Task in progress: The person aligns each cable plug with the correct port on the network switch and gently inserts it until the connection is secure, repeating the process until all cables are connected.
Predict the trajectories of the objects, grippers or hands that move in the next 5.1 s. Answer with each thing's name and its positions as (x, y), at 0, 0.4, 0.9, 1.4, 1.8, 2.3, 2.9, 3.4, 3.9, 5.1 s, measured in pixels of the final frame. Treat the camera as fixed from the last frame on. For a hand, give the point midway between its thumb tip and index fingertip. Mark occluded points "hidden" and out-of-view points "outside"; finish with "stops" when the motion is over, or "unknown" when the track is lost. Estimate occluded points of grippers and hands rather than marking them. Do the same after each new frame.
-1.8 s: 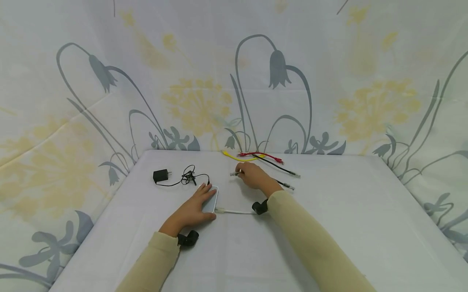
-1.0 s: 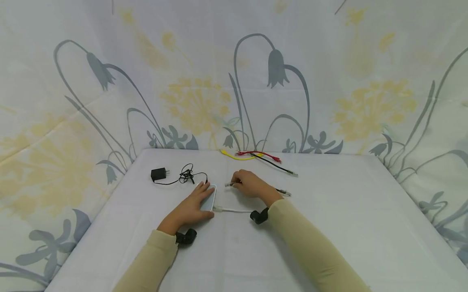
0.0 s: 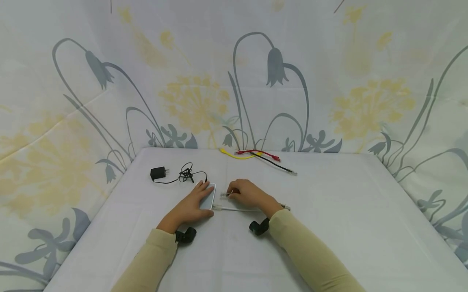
right hand: (230, 195) (229, 196) (227, 198) (225, 201) stops

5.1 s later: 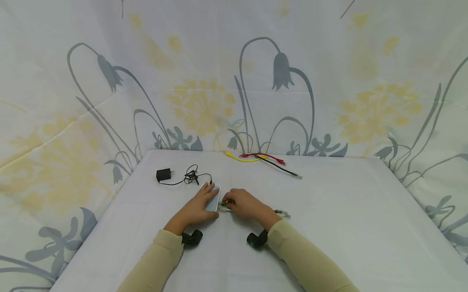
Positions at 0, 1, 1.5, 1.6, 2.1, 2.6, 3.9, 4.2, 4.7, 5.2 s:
black ethernet cable: (278, 166) (278, 166) (278, 166) (278, 166) (278, 166) (278, 166) (279, 161) (280, 165) (277, 170) (271, 175)
right hand: (227, 204) (232, 193) (242, 182) (244, 179) (255, 172) (265, 169) (273, 159) (269, 160) (266, 166) (258, 171)

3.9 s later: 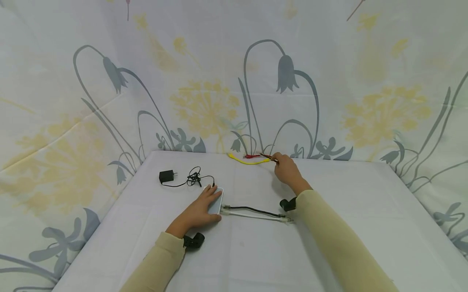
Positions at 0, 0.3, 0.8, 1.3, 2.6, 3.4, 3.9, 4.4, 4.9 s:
black ethernet cable: (283, 164) (284, 168) (281, 173) (275, 178) (268, 185) (266, 188) (262, 191) (261, 194) (259, 197)
right hand: (276, 162) (273, 163) (269, 169) (261, 174) (246, 189) (245, 195) (241, 196) (237, 197) (236, 199)

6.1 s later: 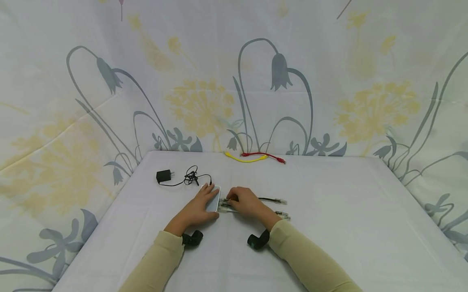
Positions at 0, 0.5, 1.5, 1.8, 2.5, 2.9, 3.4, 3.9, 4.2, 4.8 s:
black ethernet cable: (254, 198) (254, 198) (255, 198) (256, 198) (258, 201) (259, 200) (243, 192) stops
right hand: (229, 200) (230, 200) (228, 199) (228, 200) (229, 200) (229, 200) (230, 197) (234, 186) (235, 177) (241, 169)

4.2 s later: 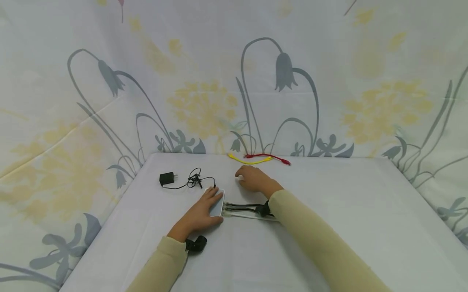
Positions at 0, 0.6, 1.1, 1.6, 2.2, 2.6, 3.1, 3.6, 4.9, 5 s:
yellow ethernet cable: (250, 163) (250, 163) (250, 164) (248, 168) (250, 174) (250, 177) (251, 179) (252, 182) (256, 190) (256, 191)
right hand: (239, 179) (245, 170) (245, 170) (245, 170) (235, 175) (234, 178) (235, 180) (236, 183) (239, 190) (239, 191)

